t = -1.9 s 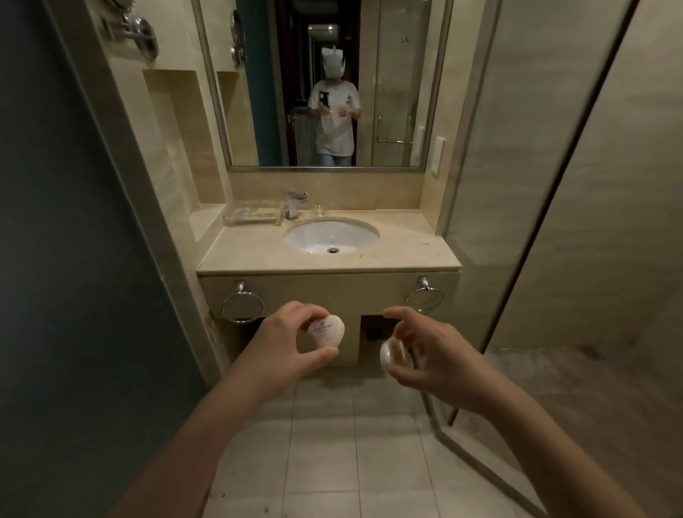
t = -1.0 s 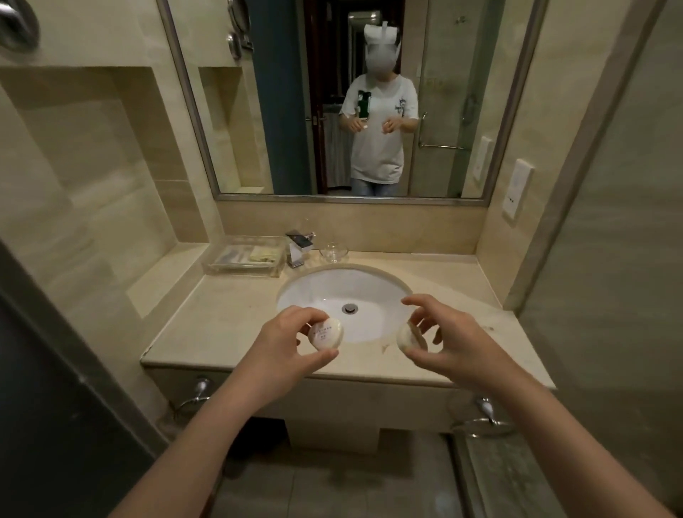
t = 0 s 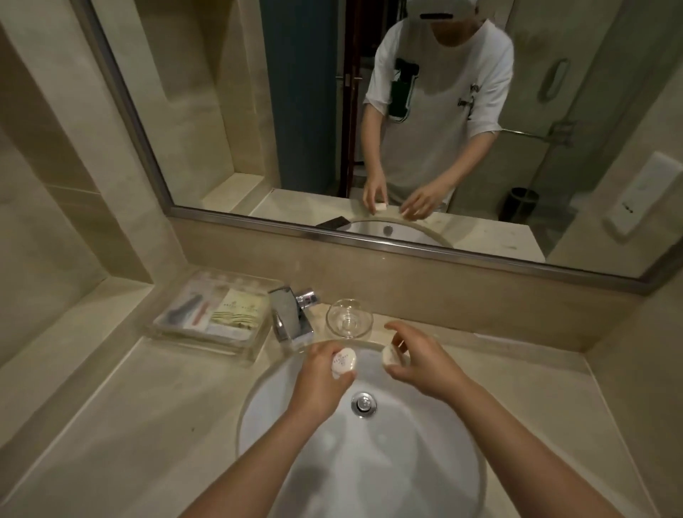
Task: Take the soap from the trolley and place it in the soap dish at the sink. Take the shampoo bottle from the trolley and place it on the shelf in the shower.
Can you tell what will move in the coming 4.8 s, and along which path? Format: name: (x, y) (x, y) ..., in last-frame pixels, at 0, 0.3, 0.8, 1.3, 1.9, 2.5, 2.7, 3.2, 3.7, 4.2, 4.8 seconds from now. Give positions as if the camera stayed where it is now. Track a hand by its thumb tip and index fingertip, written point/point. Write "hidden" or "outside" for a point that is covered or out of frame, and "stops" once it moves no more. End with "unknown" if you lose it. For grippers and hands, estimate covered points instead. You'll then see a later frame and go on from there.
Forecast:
round white wrapped soap: (344, 362) (347, 338) (339, 321) (338, 321) (338, 321) hidden hidden hidden hidden hidden hidden
round white wrapped soap: (391, 357) (370, 320) (353, 321) (354, 322) (354, 322) hidden hidden hidden hidden hidden hidden
left hand: (354, 371)/(348, 348) (353, 345)/(346, 327) (341, 322)/(333, 307) (349, 335)/(346, 325) outside unknown
right hand: (385, 363)/(382, 324) (369, 328)/(358, 295) (354, 333)/(342, 297) (357, 324)/(344, 298) outside/(106, 508) unknown

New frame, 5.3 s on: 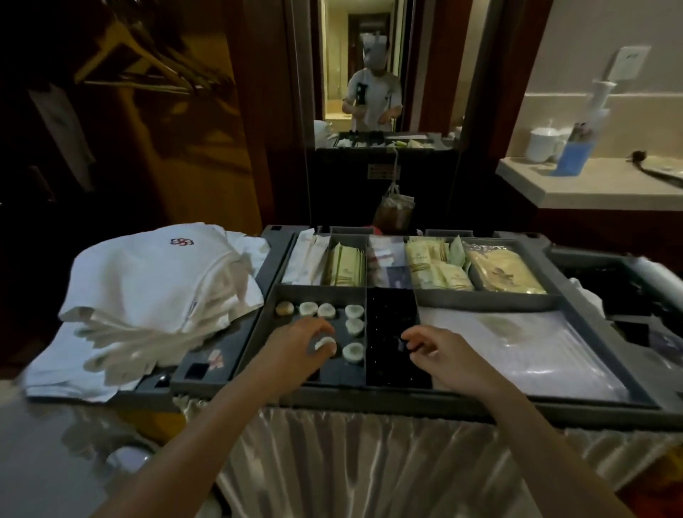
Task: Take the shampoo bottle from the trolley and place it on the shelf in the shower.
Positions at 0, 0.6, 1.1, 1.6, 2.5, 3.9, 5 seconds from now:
small dark bottle with beige label: (286, 367) (286, 367) (299, 365) (311, 364) (283, 347) hidden hidden
small dark bottle with white label: hidden hidden hidden (400, 313) (314, 301) hidden hidden
left hand: (334, 340)/(337, 330) (321, 316)/(323, 310) (323, 334)/(321, 325) (317, 361)/(317, 345) (279, 341)/(277, 336) unknown
right hand: (410, 352)/(398, 336) (391, 323)/(383, 309) (390, 323)/(390, 318) (393, 316)/(388, 303) (307, 292)/(305, 283) unknown

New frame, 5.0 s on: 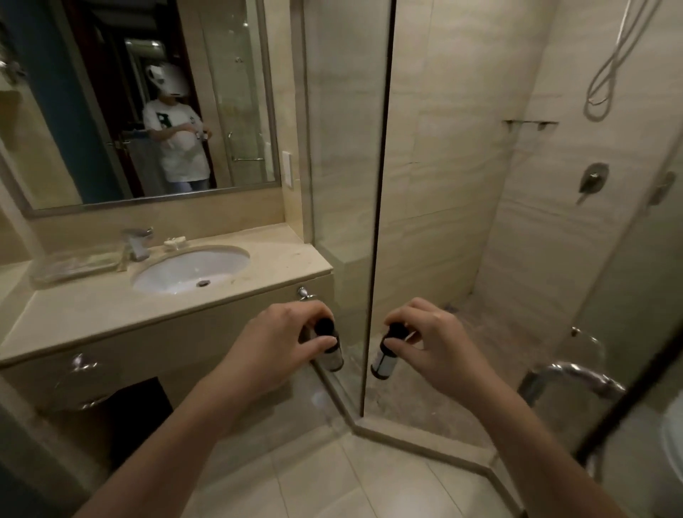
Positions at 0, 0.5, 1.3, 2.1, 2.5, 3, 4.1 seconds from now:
small dark bottle with beige label: (329, 345) (351, 251) (473, 207) (532, 163) (534, 140) (531, 113) (529, 115)
small dark bottle with white label: (390, 351) (388, 249) (500, 201) (556, 155) (555, 133) (553, 109) (541, 110)
left hand: (337, 341)/(337, 326) (352, 239)/(355, 235) (477, 197)/(478, 195) (537, 155)/(538, 154) (536, 133)/(537, 133) (532, 108)/(534, 107) (536, 105)/(533, 105)
right hand: (383, 337)/(380, 321) (396, 246)/(397, 239) (503, 200)/(503, 196) (558, 155)/(558, 152) (557, 133)/(556, 130) (551, 108)/(549, 105) (537, 107)/(536, 107)

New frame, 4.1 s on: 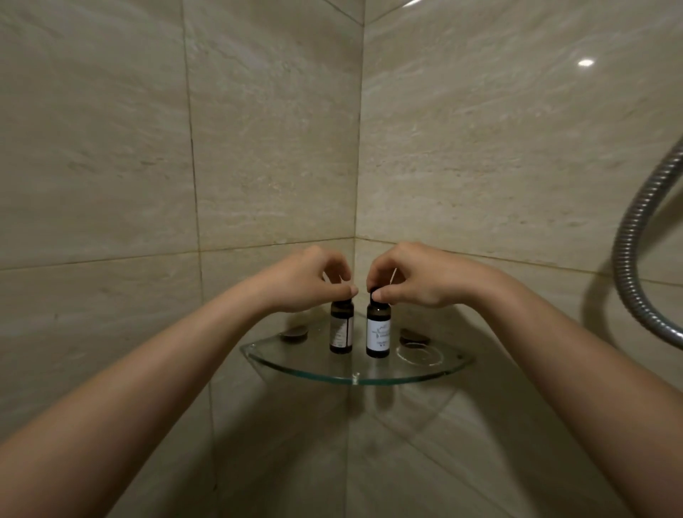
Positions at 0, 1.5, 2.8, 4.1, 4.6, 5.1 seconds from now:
left hand: (362, 286)/(355, 278) (333, 272)/(340, 261) unknown
right hand: (368, 294)/(363, 292) (357, 259)/(354, 253) unknown

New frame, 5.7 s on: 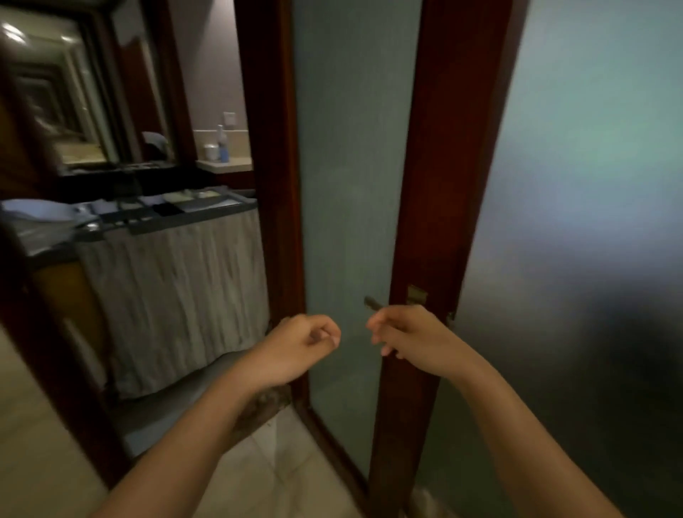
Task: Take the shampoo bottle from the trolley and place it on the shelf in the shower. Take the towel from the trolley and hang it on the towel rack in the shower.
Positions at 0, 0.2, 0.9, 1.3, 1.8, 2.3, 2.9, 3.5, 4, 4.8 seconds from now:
white towel with red logo: (41, 211) (41, 211) (41, 211) (41, 211) (41, 211) (41, 211) (41, 211) (41, 211) (27, 210) (29, 202)
left hand: (339, 340)/(345, 343) (298, 308)/(304, 311) (170, 233)/(177, 235) (158, 211)/(162, 212) (125, 206)/(128, 203) (64, 195)/(63, 195) (24, 197)/(5, 190) outside outside outside
right hand: (376, 325)/(366, 332) (334, 296)/(328, 300) (215, 221)/(210, 225) (193, 205)/(189, 206) (158, 199)/(154, 199) (105, 193)/(101, 194) (53, 197)/(45, 193) (7, 204)/(1, 201) (18, 200)/(17, 200) (45, 204)/(52, 206)

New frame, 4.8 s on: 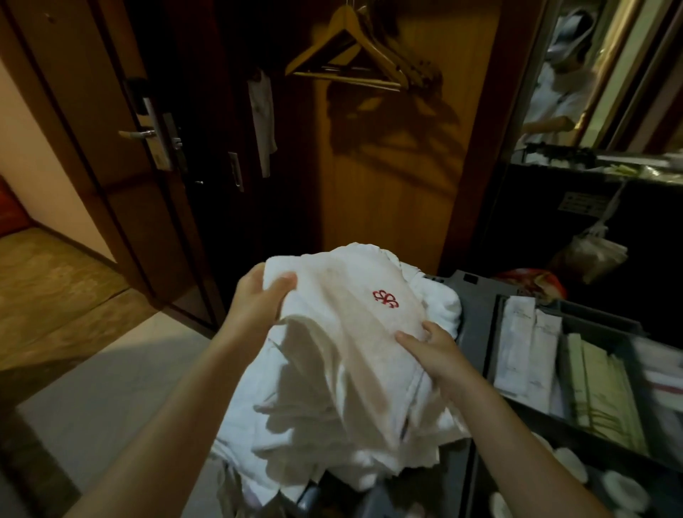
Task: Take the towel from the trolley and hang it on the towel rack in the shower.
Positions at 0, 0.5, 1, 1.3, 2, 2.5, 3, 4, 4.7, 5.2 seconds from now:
white towel with red logo: (357, 331) (358, 339) (321, 337) (311, 337) (359, 358) (349, 347) (351, 347) (337, 344) (380, 286) (380, 286)
small white towel: (243, 417) (243, 417) (243, 417) (243, 417) (243, 417) (243, 417) (243, 417) (236, 361) (253, 307) (310, 341)
left hand: (293, 273)/(297, 266) (377, 344)/(335, 271) (217, 263)/(231, 258) (192, 294)/(175, 293) (315, 335)/(302, 340) (295, 319)/(295, 329) (290, 313)/(286, 323) (217, 355)/(212, 371) (256, 248)/(271, 266) (291, 381)/(276, 383)
right hand: (395, 329)/(414, 319) (377, 262)/(375, 249) (335, 282)/(341, 258) (298, 265)/(306, 242) (350, 269)/(346, 276) (361, 248)/(359, 244) (365, 242)/(363, 232) (300, 270)/(302, 268) (334, 241)/(314, 253) (301, 288)/(316, 266)

